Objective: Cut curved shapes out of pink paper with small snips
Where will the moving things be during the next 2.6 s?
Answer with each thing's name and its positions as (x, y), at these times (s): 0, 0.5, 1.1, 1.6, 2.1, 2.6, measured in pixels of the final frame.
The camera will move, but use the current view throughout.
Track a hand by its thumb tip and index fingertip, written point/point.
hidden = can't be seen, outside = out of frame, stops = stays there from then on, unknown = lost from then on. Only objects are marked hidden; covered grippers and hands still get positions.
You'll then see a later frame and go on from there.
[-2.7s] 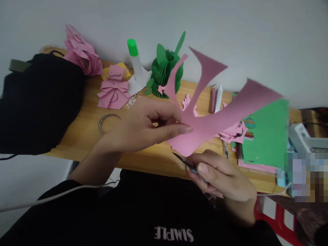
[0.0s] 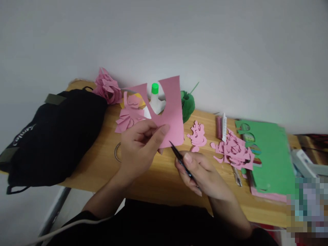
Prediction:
pink paper sheet with curved cutouts: (168, 120) (167, 114) (172, 121) (178, 120) (179, 119) (177, 119)
small black snips: (181, 159) (184, 155) (186, 159) (187, 160) (187, 158) (187, 157)
left hand: (170, 126)/(162, 140) (170, 126)/(161, 135) (170, 131)/(164, 137) (173, 131)/(167, 138) (178, 130)/(167, 137) (179, 129)/(169, 139)
right hand: (183, 155)/(184, 175) (186, 151)/(186, 171) (188, 157)/(189, 178) (191, 156)/(191, 177) (191, 154)/(190, 175) (190, 152)/(187, 172)

